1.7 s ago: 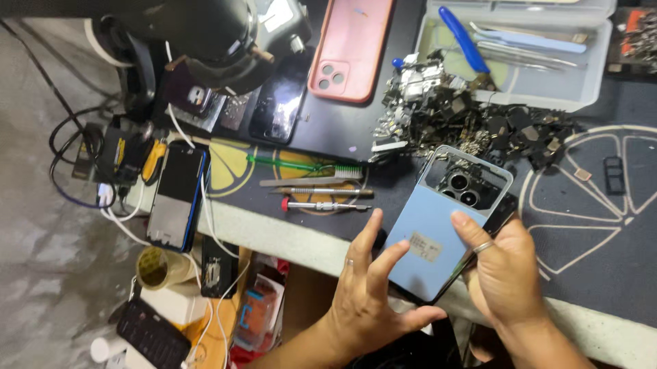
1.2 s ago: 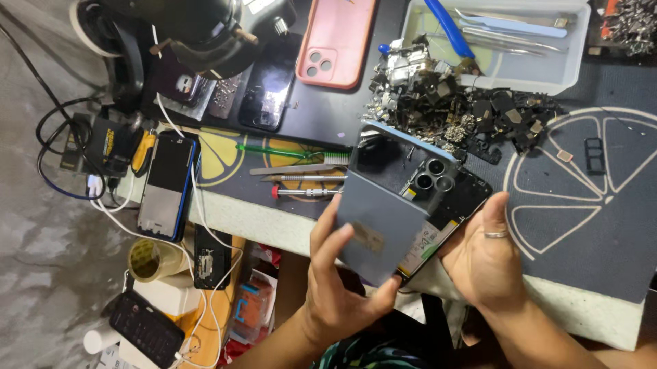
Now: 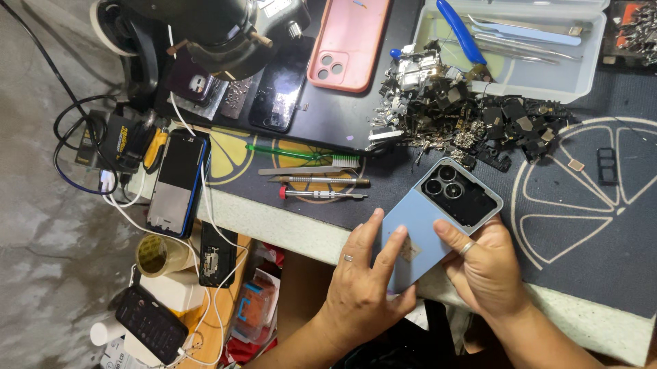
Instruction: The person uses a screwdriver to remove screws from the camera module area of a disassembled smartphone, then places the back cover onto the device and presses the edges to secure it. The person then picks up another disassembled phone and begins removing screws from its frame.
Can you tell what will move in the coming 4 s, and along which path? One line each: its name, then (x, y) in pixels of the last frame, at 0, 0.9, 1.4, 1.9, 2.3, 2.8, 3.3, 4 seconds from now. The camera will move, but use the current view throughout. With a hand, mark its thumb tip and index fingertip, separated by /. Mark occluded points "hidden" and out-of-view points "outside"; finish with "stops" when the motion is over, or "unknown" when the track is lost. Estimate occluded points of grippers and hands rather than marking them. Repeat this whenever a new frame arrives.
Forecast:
light blue phone back cover: (433, 225) (421, 226) (419, 225) (418, 225) (420, 228) (423, 229) (424, 228) (428, 227)
smartphone body with gray metal midframe: (435, 227) (423, 228) (421, 225) (418, 217) (420, 219) (423, 222) (424, 221) (428, 224)
left hand: (410, 287)/(399, 226) (382, 276)/(397, 228) (374, 266)/(399, 227) (363, 246)/(405, 247) (372, 251)/(404, 250) (383, 261)/(405, 251) (369, 247)/(410, 250) (424, 232)/(429, 217)
right hand: (442, 223)/(448, 187) (497, 200)/(462, 184) (480, 202)/(463, 183) (495, 214)/(475, 195) (498, 218)/(479, 200) (500, 226)/(484, 212) (502, 217)/(489, 209) (497, 229)/(489, 217)

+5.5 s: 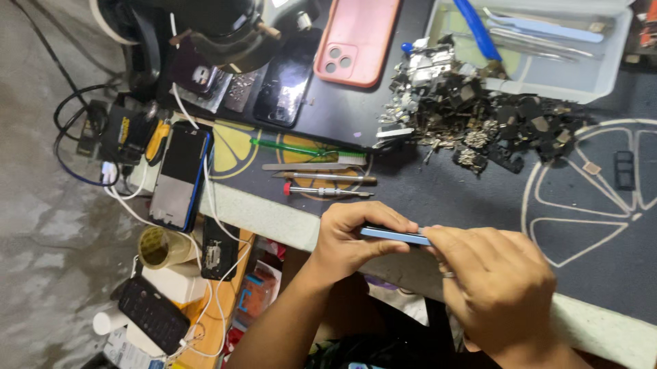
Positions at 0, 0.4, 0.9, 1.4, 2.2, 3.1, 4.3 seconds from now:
light blue phone back cover: (447, 243) (457, 247) (460, 250) (458, 250) (421, 279) (417, 280) (466, 272)
smartphone body with gray metal midframe: (447, 240) (457, 245) (460, 248) (458, 248) (419, 263) (413, 255) (461, 254)
left hand: (407, 249)/(406, 227) (408, 246)/(406, 229) (389, 248)/(392, 228) (389, 240)/(389, 227) (414, 283)/(410, 262) (403, 301)/(387, 265) (445, 285)/(435, 252)
right hand: (443, 252)/(430, 226) (430, 246)/(427, 224) (427, 249)/(425, 232) (419, 247)/(423, 233) (439, 279)/(448, 249) (434, 280)/(444, 258) (510, 291)/(514, 270)

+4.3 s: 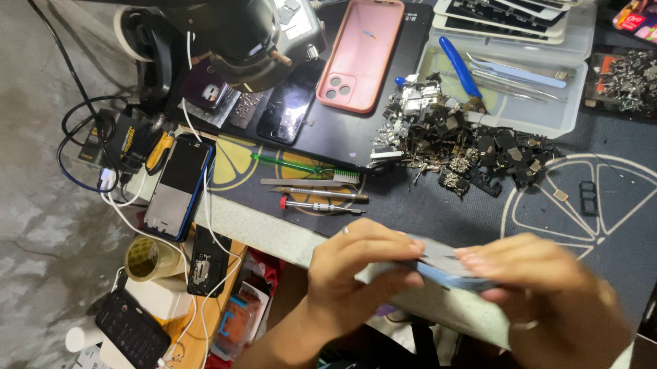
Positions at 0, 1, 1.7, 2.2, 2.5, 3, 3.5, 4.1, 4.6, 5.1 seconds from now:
light blue phone back cover: (443, 275) (406, 250) (422, 254) (423, 254) (432, 242) (453, 264) (457, 266) (448, 254) (450, 289) (453, 302)
smartphone body with gray metal midframe: (439, 258) (406, 248) (421, 251) (423, 254) (430, 253) (453, 264) (457, 265) (448, 252) (446, 273) (446, 276)
left hand: (426, 287)/(417, 256) (405, 249)/(409, 237) (401, 255)/(394, 232) (415, 252)/(402, 239) (393, 244)/(381, 213) (390, 254)/(388, 233) (389, 256)/(386, 241) (403, 258)/(404, 234) (439, 297)/(435, 272) (419, 317)/(428, 281)
right hand: (481, 291)/(484, 272) (420, 265)/(427, 248) (432, 263)/(440, 245) (432, 262)/(441, 250) (453, 258)/(463, 243) (412, 258)/(416, 237) (417, 263)/(419, 252) (477, 262)/(477, 235) (486, 305)/(483, 286) (485, 320)/(490, 296)

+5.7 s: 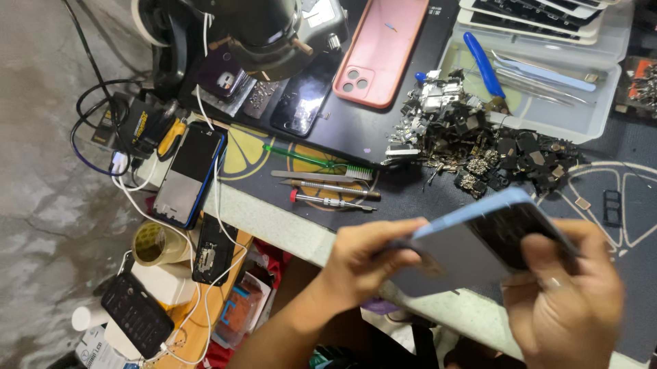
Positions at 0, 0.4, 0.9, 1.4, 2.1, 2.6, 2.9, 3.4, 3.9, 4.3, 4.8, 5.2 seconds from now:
light blue phone back cover: (472, 249) (434, 248) (424, 246) (431, 243) (411, 243) (406, 241) (402, 241) (399, 238) (409, 246) (412, 267) (465, 245) (452, 217)
smartphone body with gray metal midframe: (472, 249) (434, 248) (424, 249) (431, 246) (410, 246) (405, 244) (402, 244) (399, 241) (409, 254) (412, 270) (475, 248) (458, 216)
left hand: (418, 260)/(421, 223) (390, 232)/(400, 219) (384, 301)/(395, 246) (383, 257)/(394, 237) (353, 342)/(359, 332) (351, 278)/(353, 252) (307, 297)/(301, 291) (303, 315)/(301, 308) (347, 319)/(333, 306) (410, 270)/(393, 267) (435, 280)/(425, 254) (409, 275)/(395, 251)
right hand: (545, 247)/(543, 229) (492, 229)/(482, 206) (488, 227)/(475, 228) (461, 260)/(457, 237) (460, 254)/(457, 235) (457, 250)/(450, 232) (453, 245)/(444, 230) (448, 243)/(443, 231) (457, 251)/(451, 241) (459, 270)/(455, 259) (523, 241)/(518, 246) (477, 248)/(468, 252)

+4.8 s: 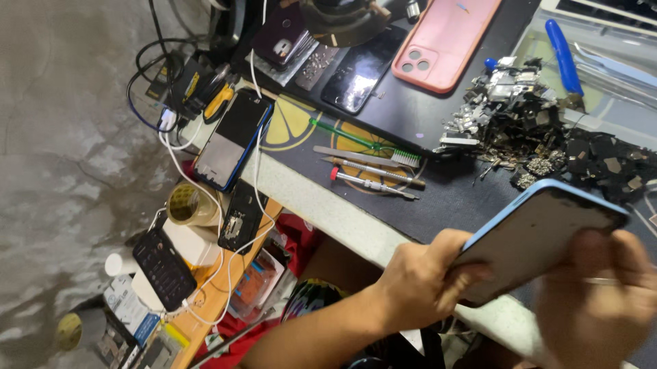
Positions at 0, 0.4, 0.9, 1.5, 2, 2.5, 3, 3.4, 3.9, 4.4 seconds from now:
light blue phone back cover: (521, 240) (509, 209) (545, 212) (574, 209) (610, 276) hidden hidden hidden hidden hidden
smartphone body with gray metal midframe: (532, 244) (517, 209) (555, 212) (591, 212) (620, 283) (538, 201) (529, 202) (539, 203) (537, 202) (524, 211)
dark blue phone frame with black and silver interior: (233, 140) (233, 140) (232, 142) (221, 135) (465, 260) (523, 268) stops
black phone screen panel: hidden hidden hidden hidden (227, 139) (227, 139) (230, 141) (206, 152) (265, 161) (435, 40)
left hand: (487, 269)/(479, 241) (460, 260)/(446, 235) (239, 170)/(200, 129) (227, 167)/(199, 134) (408, 289)/(447, 253) (272, 177)/(262, 153) (229, 186)/(205, 152) (211, 195)/(185, 159) (259, 215)/(232, 173) (447, 76)/(410, 42)
right hand: (585, 244)/(577, 250) (528, 247)/(514, 251) (591, 242)/(556, 239) (623, 249)/(564, 260) outside/(585, 288) (576, 233)/(538, 228) (561, 239)/(526, 236) (570, 242)/(538, 234) (565, 235)/(530, 240) (561, 245)/(527, 235)

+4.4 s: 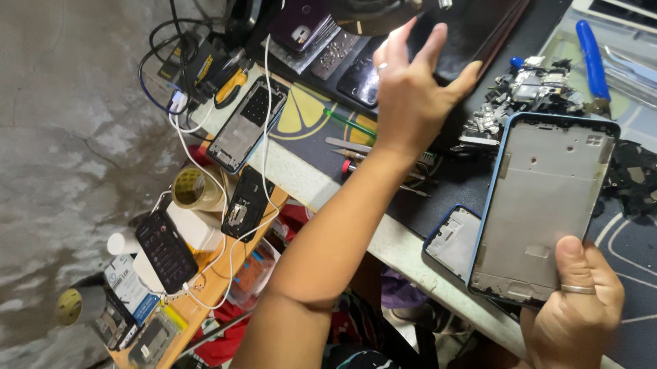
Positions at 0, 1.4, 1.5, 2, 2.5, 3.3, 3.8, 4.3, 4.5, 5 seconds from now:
smartphone body with gray metal midframe: (542, 210) (465, 214) (464, 215) (454, 213) stops
left hand: (475, 68)/(440, 29) (422, 267)/(425, 237) (417, 262)/(423, 236) (413, 253)/(407, 205) (416, 252)/(402, 200) (416, 251)/(399, 200) (411, 248)/(399, 201) (405, 244)/(397, 200) (404, 245)/(399, 201) (406, 247)/(410, 207)
right hand: (579, 246)/(543, 235) (502, 241)/(468, 222) (501, 245)/(468, 224) (480, 242)/(471, 214) (489, 231)/(468, 218) (481, 241)/(462, 213) (488, 248)/(466, 215) (492, 247)/(467, 214) (492, 244)/(466, 213) (490, 247)/(466, 224)

